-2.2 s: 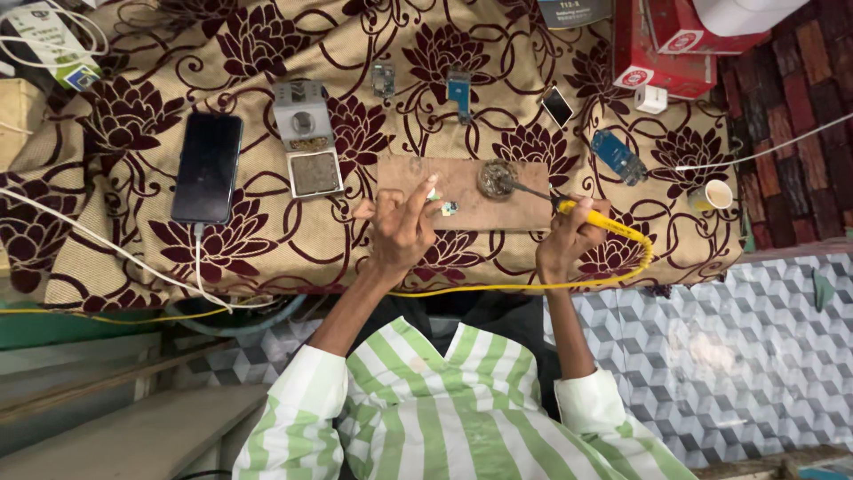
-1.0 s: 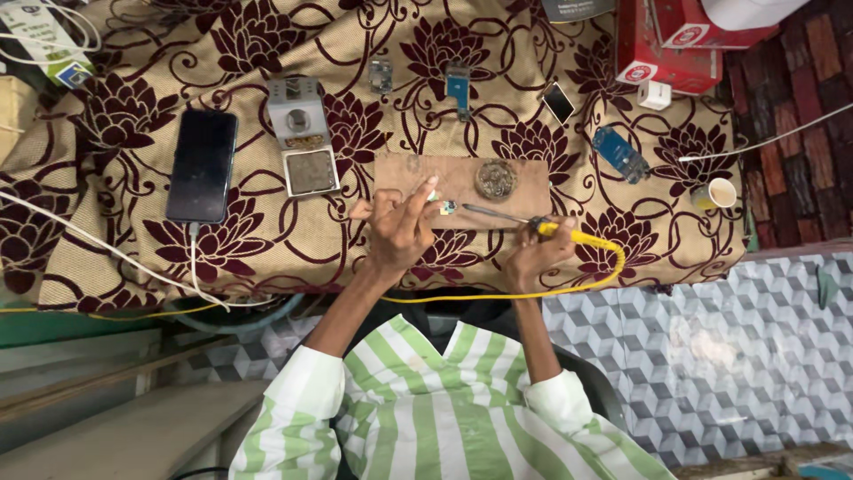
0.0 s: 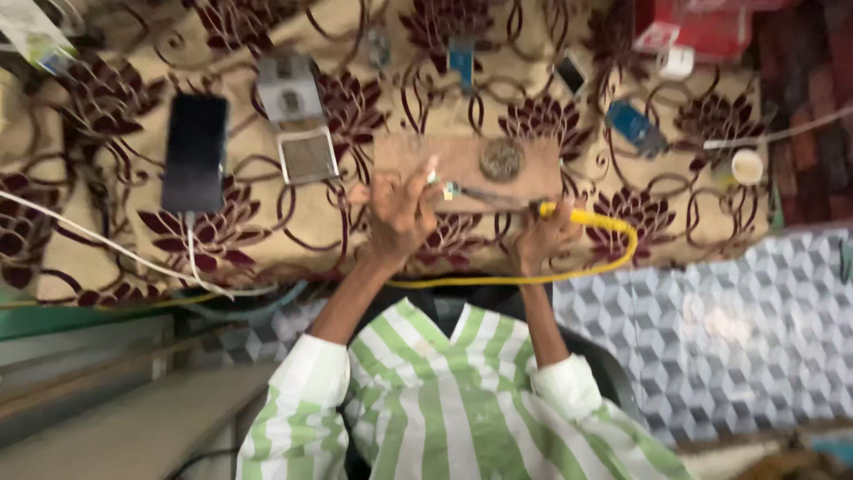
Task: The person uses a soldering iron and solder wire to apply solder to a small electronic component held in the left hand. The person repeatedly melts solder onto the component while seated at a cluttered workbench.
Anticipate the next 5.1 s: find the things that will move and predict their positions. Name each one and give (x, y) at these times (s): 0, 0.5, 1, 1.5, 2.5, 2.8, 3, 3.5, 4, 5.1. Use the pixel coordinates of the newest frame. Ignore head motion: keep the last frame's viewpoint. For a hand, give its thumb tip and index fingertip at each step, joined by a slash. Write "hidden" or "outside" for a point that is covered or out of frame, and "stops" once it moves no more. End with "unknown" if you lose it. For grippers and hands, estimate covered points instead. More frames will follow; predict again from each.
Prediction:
yellow soldering iron: (542, 208) (530, 204) (523, 200) (525, 201) (539, 215) (537, 211) (535, 204) (527, 200) (544, 206) (533, 197)
right hand: (570, 198)/(555, 207) (551, 193)/(541, 203) (522, 184)/(521, 201) (522, 193)/(525, 212) (576, 209)/(554, 213) (565, 203)/(550, 213) (564, 192)/(547, 207) (532, 181)/(532, 204) (580, 201)/(557, 207) (557, 183)/(547, 197)

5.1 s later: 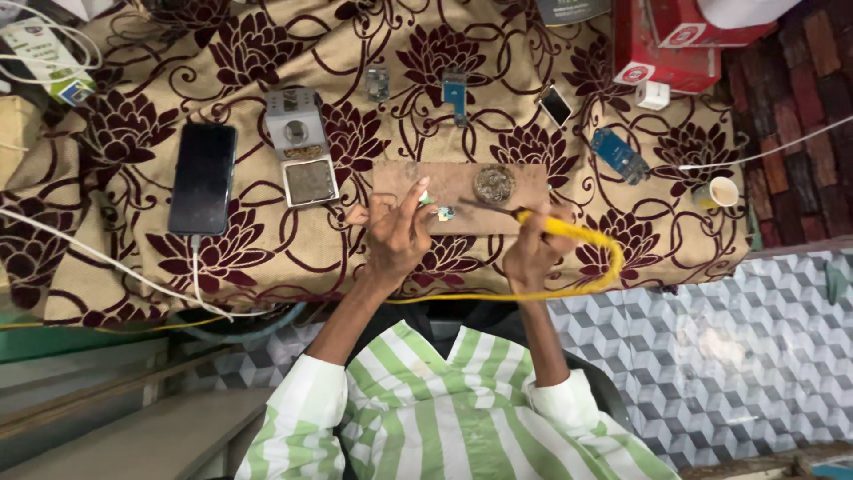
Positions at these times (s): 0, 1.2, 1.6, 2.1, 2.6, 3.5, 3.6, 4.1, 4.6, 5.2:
yellow soldering iron: (524, 216) (530, 232) (533, 232) (536, 233) (539, 232) (531, 232) (531, 231) (543, 228) stops
green and white screwdriver: (425, 197) (422, 196) (424, 197) (427, 195) (424, 196) (425, 195) (425, 195) (421, 197) (445, 207) (423, 205)
left hand: (432, 202)/(422, 180) (429, 200)/(415, 176) (431, 198)/(416, 176) (431, 198)/(421, 176) (427, 198)/(415, 177) (429, 199)/(419, 177) (431, 198)/(418, 176) (425, 199)/(411, 183) (441, 201)/(440, 196) (418, 207)/(411, 190)
right hand: (546, 203)/(537, 216) (567, 228)/(541, 228) (568, 230)/(541, 232) (572, 229)/(546, 230) (572, 228)/(546, 230) (561, 226)/(546, 229) (559, 226)/(545, 231) (572, 223)/(555, 226) stops

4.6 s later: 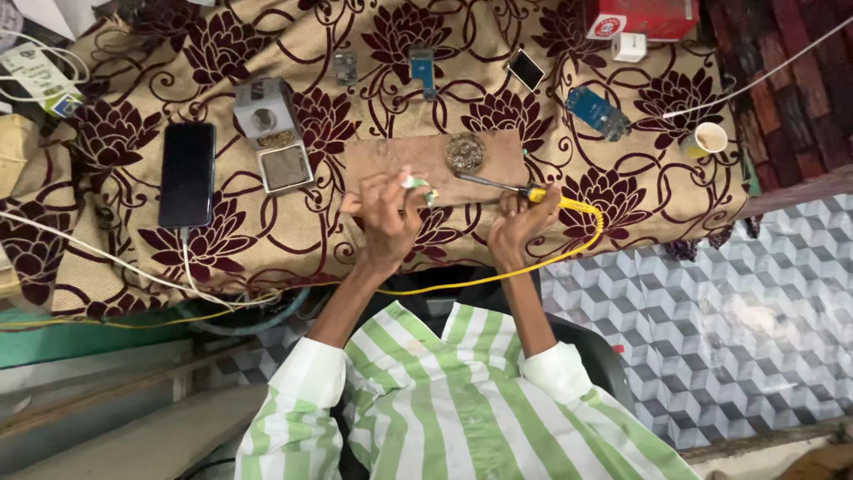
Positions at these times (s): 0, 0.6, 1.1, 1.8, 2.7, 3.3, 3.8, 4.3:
green and white screwdriver: (418, 183) (398, 183) (411, 199) (408, 243) (422, 257) (414, 238) (352, 203) (361, 189)
small green circuit board: (431, 196) (425, 197) (422, 201) (415, 203) (418, 203) (399, 203) (385, 203) (390, 199)
left hand: (416, 178)/(411, 171) (395, 185)/(383, 169) (415, 204)/(410, 195) (413, 251)/(402, 255) (417, 250)/(428, 267) (413, 239)/(417, 249) (349, 200)/(338, 195) (357, 191)/(348, 176)
right hand: (555, 185)/(543, 192) (556, 187)/(541, 194) (556, 189)/(533, 192) (556, 193)/(535, 192) (553, 198)/(536, 198) (551, 203)/(532, 202) stops

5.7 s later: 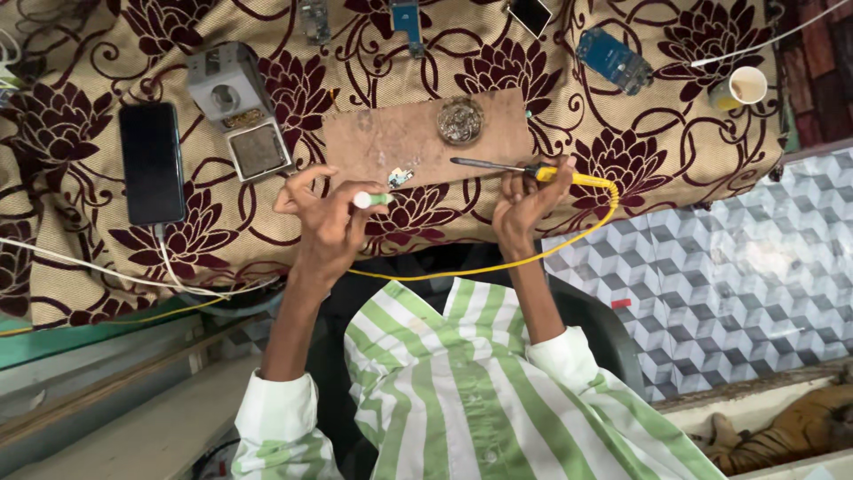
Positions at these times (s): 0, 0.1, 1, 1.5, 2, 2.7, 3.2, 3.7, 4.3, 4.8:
green and white screwdriver: (380, 199) (376, 188) (377, 162) (369, 169) (357, 155) stops
small green circuit board: (400, 176) (397, 170) (391, 153) (393, 159) (396, 163) (399, 163) (406, 168) (395, 174) hidden hidden
left hand: (373, 196)/(378, 188) (365, 181)/(372, 176) (400, 214)/(388, 167) (399, 225)/(398, 166) (398, 221)/(384, 191) (408, 212)/(409, 169) (409, 212)/(409, 174) (409, 211)/(396, 174) (391, 196)/(395, 190) (408, 161)/(390, 157)

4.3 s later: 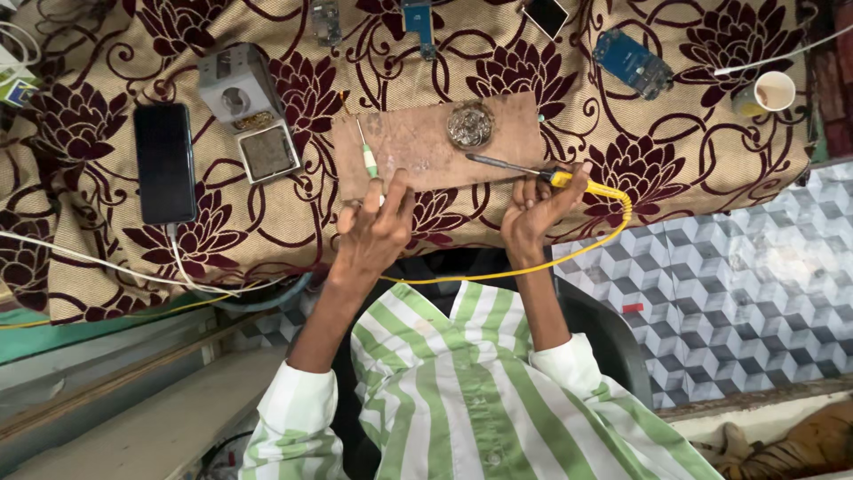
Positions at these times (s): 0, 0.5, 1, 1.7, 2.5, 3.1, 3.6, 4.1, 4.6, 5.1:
green and white screwdriver: (368, 156) (368, 156) (368, 156) (368, 156) (368, 156) (385, 173) (378, 160) (376, 142) (373, 148) (365, 157)
small green circuit board: hidden hidden (398, 152) (414, 167) (414, 167) (414, 167) (409, 159) (411, 161) stops
left hand: (403, 194)/(408, 188) (421, 160)/(404, 155) (387, 168)/(384, 148) (400, 171)/(401, 152) (380, 202)/(392, 189) (366, 176)/(369, 156) (363, 161)/(358, 142) (353, 136)/(359, 122) (347, 145)/(353, 125) (347, 152)/(354, 131)

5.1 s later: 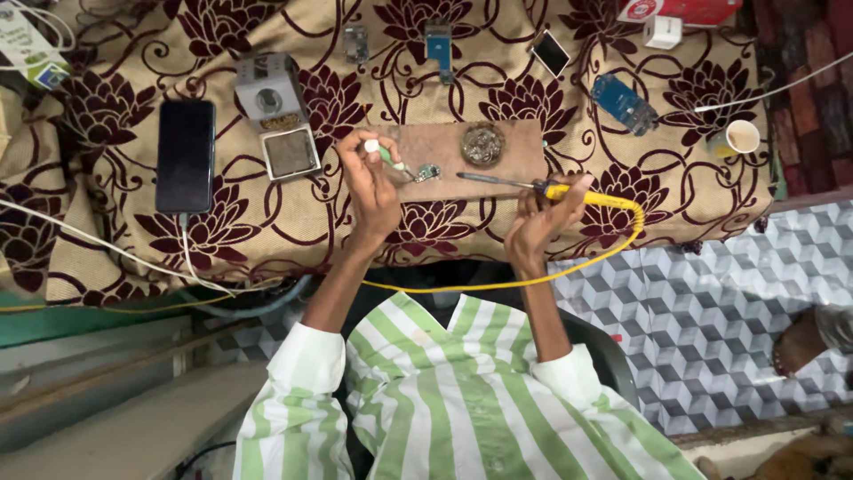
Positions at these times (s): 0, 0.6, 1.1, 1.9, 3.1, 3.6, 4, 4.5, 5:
yellow soldering iron: (550, 191) (544, 164) (532, 169) (520, 176) (512, 168) (511, 168) (499, 163) (470, 141) (467, 137)
green and white screwdriver: (388, 157) (399, 160) (397, 156) (409, 152) (407, 158) (408, 158) (409, 157) (413, 154) (412, 165)
left hand: (372, 152)/(377, 137) (386, 153)/(396, 140) (385, 154)/(392, 140) (405, 149)/(413, 124) (402, 156)/(411, 136) (405, 157)/(410, 134) (408, 152)/(415, 131) (414, 155)/(415, 133) (413, 164)/(414, 142)
right hand: (582, 182)/(555, 185) (587, 161)/(554, 163) (573, 160)/(546, 166) (563, 165)/(537, 171) (543, 155)/(518, 162) (539, 156)/(515, 165) (523, 145)/(506, 159) (459, 145)/(459, 133) (454, 137)/(464, 134)

